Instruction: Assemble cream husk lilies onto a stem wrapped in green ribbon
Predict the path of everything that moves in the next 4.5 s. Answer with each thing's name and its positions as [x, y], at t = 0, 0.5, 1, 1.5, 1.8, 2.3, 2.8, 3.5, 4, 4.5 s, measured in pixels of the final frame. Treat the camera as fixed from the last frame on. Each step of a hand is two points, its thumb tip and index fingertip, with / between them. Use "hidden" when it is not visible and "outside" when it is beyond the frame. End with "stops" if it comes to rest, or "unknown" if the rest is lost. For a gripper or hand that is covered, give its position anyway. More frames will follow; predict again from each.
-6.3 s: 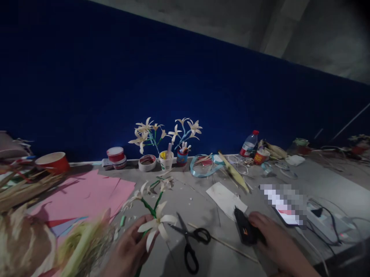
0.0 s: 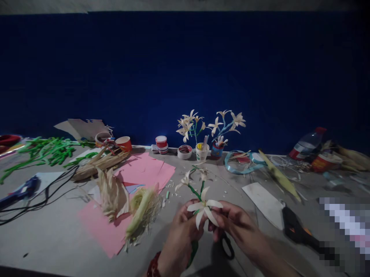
cream husk lilies on a green ribbon-wrapped stem: [200, 200] [198, 203] [199, 200] [199, 204] [198, 208] [198, 211] [199, 207] [195, 211] stops
left hand: [212, 210]/[209, 212] [207, 214]/[201, 211] [208, 212]/[199, 220] [210, 215]/[202, 220] [212, 219]/[202, 217] [209, 219]/[201, 221] [207, 214]/[204, 217] [205, 217]/[200, 220] [203, 222]/[199, 222] [204, 221]/[201, 225]
right hand: [210, 211]/[211, 222] [210, 215]/[209, 227] [208, 212]/[209, 226] [208, 217]/[209, 228] [209, 217]/[211, 228] [210, 220]/[212, 230] [209, 213]/[215, 221] [210, 219]/[212, 230] [210, 221]/[215, 231] [210, 223]/[213, 230]

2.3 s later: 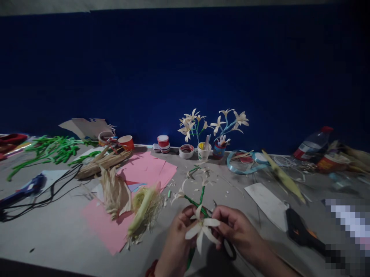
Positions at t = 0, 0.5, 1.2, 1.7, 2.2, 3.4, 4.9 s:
left hand: [211, 219]/[202, 221] [208, 214]/[206, 217] [206, 217]/[201, 220] [204, 223]/[200, 222] [206, 221]/[202, 225] [206, 225]/[201, 224] [204, 216]/[205, 220]
right hand: [212, 220]/[214, 230] [211, 213]/[217, 221] [211, 219]/[214, 230] [212, 221]/[216, 231] [212, 223]/[215, 230] [213, 224]/[213, 232] [211, 215]/[216, 226]

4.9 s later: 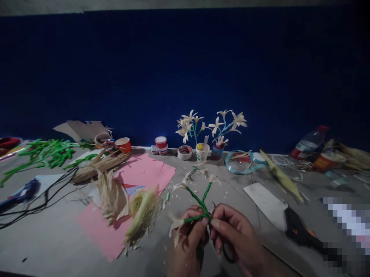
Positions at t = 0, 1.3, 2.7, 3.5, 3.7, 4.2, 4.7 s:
cream husk lilies on a green ribbon-wrapped stem: [198, 208] [199, 198] [192, 202] [194, 200] [194, 200] [194, 201] [197, 203]
left hand: [203, 219]/[204, 223] [204, 210]/[200, 211] [199, 205]/[200, 210] [199, 212]/[200, 207] [202, 211]/[199, 207] [201, 209]/[200, 205] [202, 214]/[200, 205]
right hand: [209, 218]/[215, 229] [211, 215]/[207, 217] [209, 212]/[210, 222] [211, 213]/[208, 225] [211, 213]/[209, 225] [212, 221]/[210, 215] [211, 221]/[211, 221]

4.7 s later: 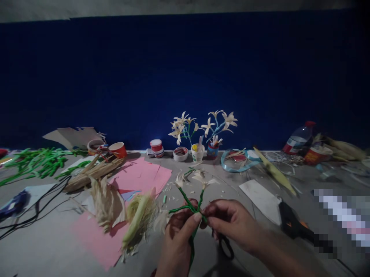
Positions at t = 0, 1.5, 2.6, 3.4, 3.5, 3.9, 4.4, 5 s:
left hand: [197, 213]/[195, 205] [202, 213]/[199, 207] [201, 213]/[200, 212] [198, 210]/[196, 206] [198, 212]/[196, 208] [198, 211]/[202, 213] [197, 213]/[195, 210] [203, 216]/[204, 212]
right hand: [205, 221]/[206, 220] [205, 217]/[212, 220] [211, 212]/[209, 220] [204, 211]/[207, 218] [203, 212]/[208, 220] [204, 215]/[210, 222] [207, 216]/[208, 227] [207, 214]/[207, 208]

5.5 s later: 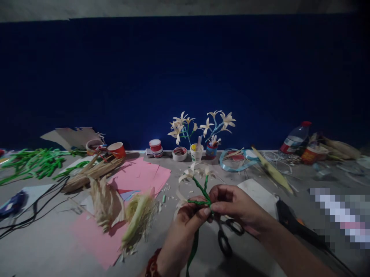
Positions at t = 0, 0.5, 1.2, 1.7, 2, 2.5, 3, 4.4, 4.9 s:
cream husk lilies on a green ribbon-wrapped stem: [199, 193] [201, 190] [203, 190] [205, 191] [201, 189] [199, 190] [198, 190] [194, 187] [200, 189]
left hand: [210, 207]/[210, 208] [208, 204]/[206, 208] [209, 208]/[207, 211] [210, 205]/[209, 211] [208, 204]/[203, 206] [208, 205]/[202, 206] [206, 204]/[201, 207] [202, 203]/[197, 206] [209, 205]/[203, 207]
right hand: [210, 207]/[213, 202] [207, 203]/[210, 199] [207, 204]/[211, 199] [208, 204]/[214, 200] [210, 201]/[211, 202] [210, 206]/[211, 205] [209, 205]/[210, 211] [215, 232]/[216, 236] [210, 207]/[213, 215]

